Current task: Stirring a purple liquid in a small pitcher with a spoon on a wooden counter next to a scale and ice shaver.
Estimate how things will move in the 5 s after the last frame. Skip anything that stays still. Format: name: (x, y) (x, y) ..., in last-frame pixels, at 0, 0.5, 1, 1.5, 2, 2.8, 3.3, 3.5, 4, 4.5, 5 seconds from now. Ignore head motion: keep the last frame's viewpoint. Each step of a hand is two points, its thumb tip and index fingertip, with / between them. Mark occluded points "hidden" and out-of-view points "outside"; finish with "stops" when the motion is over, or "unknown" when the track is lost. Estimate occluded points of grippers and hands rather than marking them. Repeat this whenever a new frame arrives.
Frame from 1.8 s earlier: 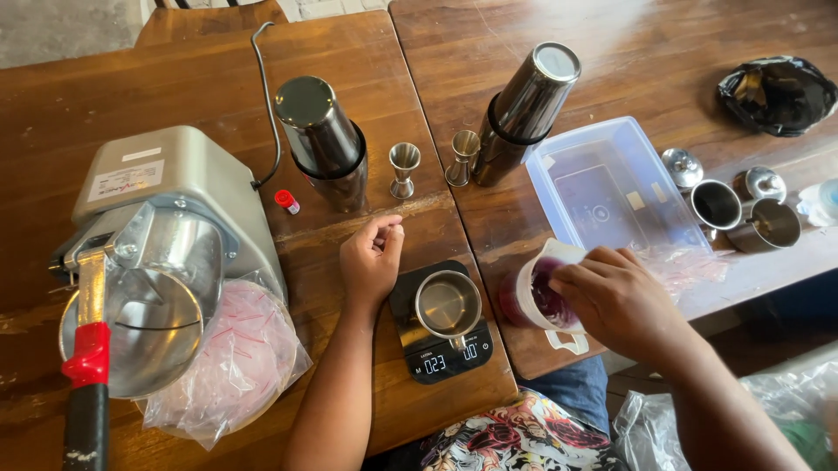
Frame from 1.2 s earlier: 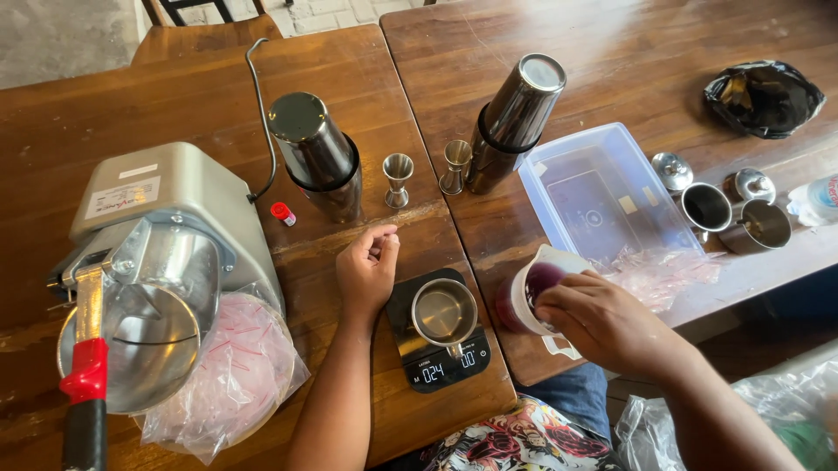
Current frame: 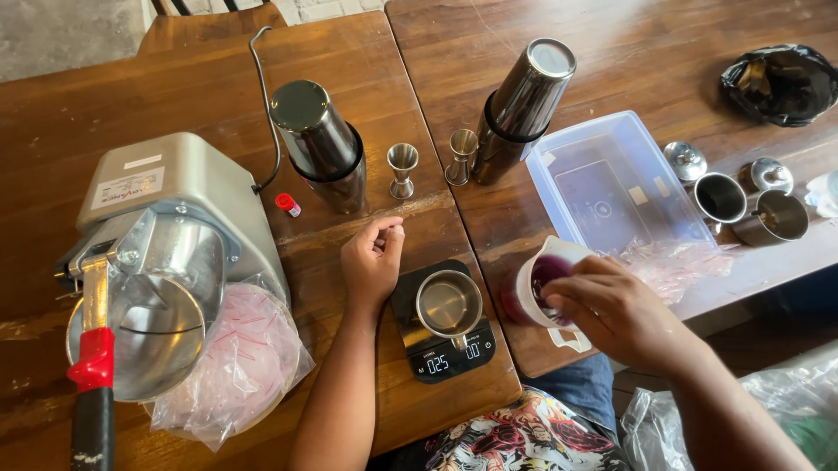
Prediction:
small metal spoon: (549, 305) (549, 307) (548, 287) (555, 307) (551, 286) (554, 286) (549, 288) (555, 304) (557, 282) (542, 286) (549, 308)
right hand: (557, 303)/(546, 297) (556, 307)/(551, 306) (557, 289)/(552, 281) (568, 306)/(566, 310) (560, 283)/(554, 277) (575, 300)/(570, 301) (569, 287)/(560, 290) (570, 309)/(566, 316) (573, 287)/(567, 288) (551, 289)/(545, 290) (560, 308)/(553, 313)

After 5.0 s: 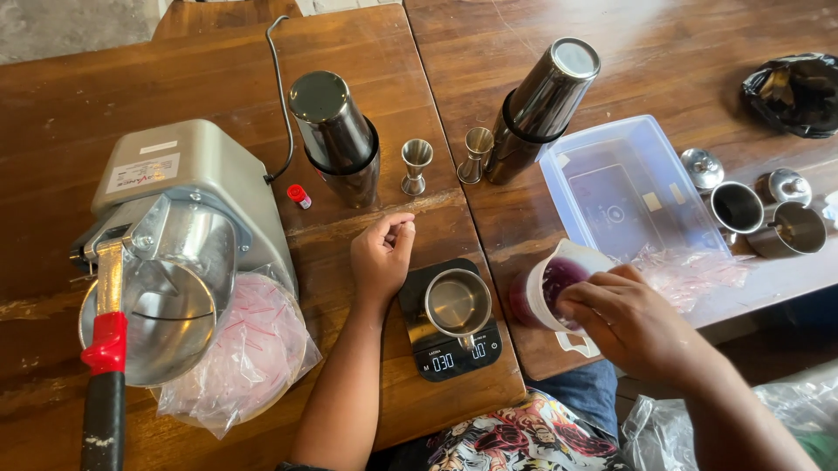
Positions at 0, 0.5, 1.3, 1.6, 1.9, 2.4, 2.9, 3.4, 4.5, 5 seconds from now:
small metal spoon: (559, 310) (571, 290) (569, 291) (569, 309) (555, 306) (571, 297) (552, 303) (566, 286) (571, 297) (553, 295)
right hand: (571, 311)/(563, 316) (580, 293)/(580, 298) (580, 293)/(580, 294) (582, 308)/(580, 319) (557, 305)/(554, 308) (585, 299)/(579, 299) (567, 307)/(558, 307) (582, 292)/(572, 285) (584, 310)/(576, 312) (561, 301)/(556, 306)

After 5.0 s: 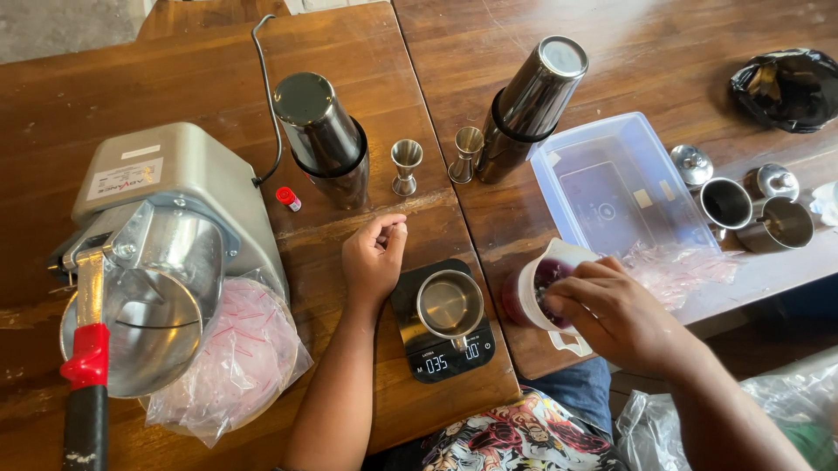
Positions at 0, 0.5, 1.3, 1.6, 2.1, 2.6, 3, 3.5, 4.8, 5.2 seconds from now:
small metal spoon: (545, 296) (548, 296) (544, 295) (546, 288) (547, 304) (554, 309) (551, 307) (563, 300) (555, 287) (555, 291)
right hand: (553, 301)/(548, 306) (565, 303)/(561, 314) (553, 314)/(549, 320) (562, 292)/(550, 296) (555, 312)/(556, 324) (562, 319)/(561, 319) (556, 315)/(552, 312) (575, 306)/(569, 302) (569, 290)/(572, 294) (572, 297)/(571, 300)

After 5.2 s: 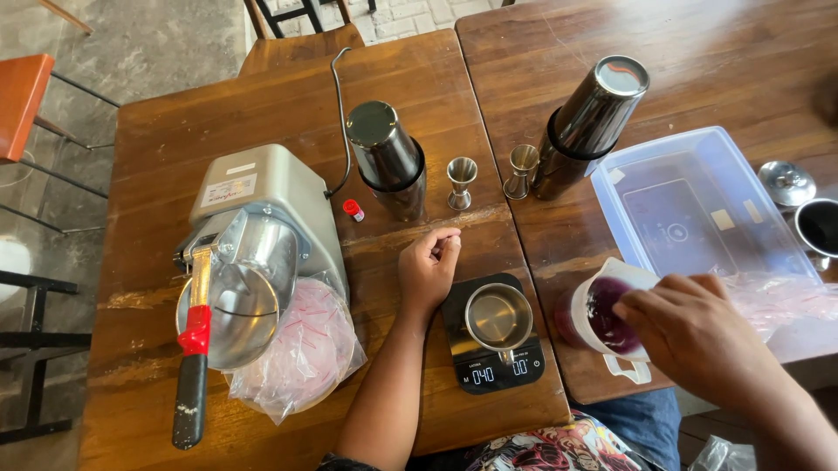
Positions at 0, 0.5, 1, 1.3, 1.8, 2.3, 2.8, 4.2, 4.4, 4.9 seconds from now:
right hand: (629, 320)/(628, 322) (627, 310)/(620, 307) (616, 311)/(606, 309) (623, 310)/(615, 307) (616, 311)/(608, 315) (609, 330)/(601, 329) (628, 323)/(621, 328) (599, 309)/(600, 310) (629, 318)/(628, 328) (614, 311)/(608, 310)

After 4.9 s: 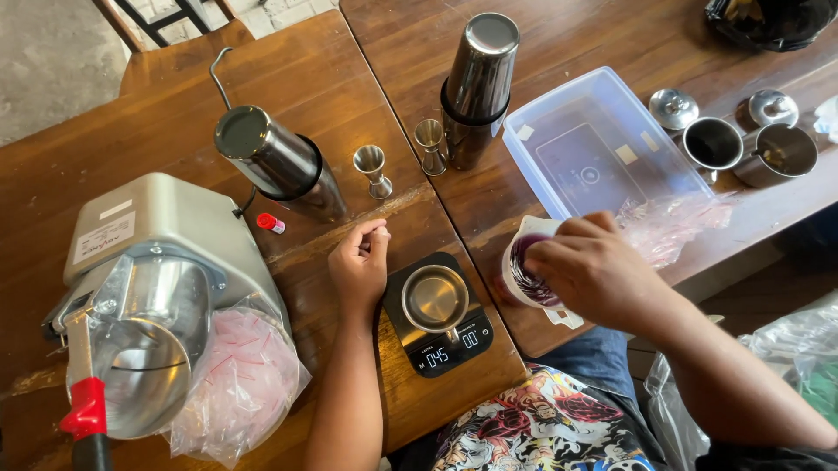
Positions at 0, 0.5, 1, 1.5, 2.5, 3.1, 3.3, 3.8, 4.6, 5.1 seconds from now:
small metal spoon: (525, 266) (532, 284) (540, 266) (525, 263) (546, 281) (525, 265) (526, 283) (530, 280) (540, 259) (532, 270)
right hand: (536, 267)/(532, 268) (536, 283)/(538, 289) (553, 269)/(549, 273) (534, 265)/(534, 266) (554, 282)/(557, 293) (529, 269)/(529, 262) (524, 294)/(526, 287) (537, 293)/(534, 296) (548, 269)/(544, 266) (541, 274)/(535, 279)

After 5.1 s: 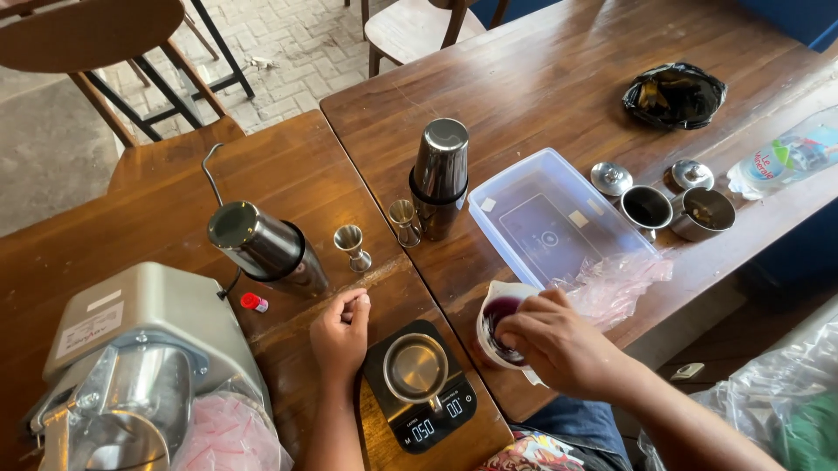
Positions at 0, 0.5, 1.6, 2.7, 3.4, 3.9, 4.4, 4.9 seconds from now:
right hand: (507, 338)/(503, 343) (511, 339)/(511, 349) (503, 334)/(496, 330) (514, 331)/(516, 337) (501, 340)/(498, 344) (509, 346)/(514, 358) (516, 327)/(519, 334) (512, 324)/(507, 332)

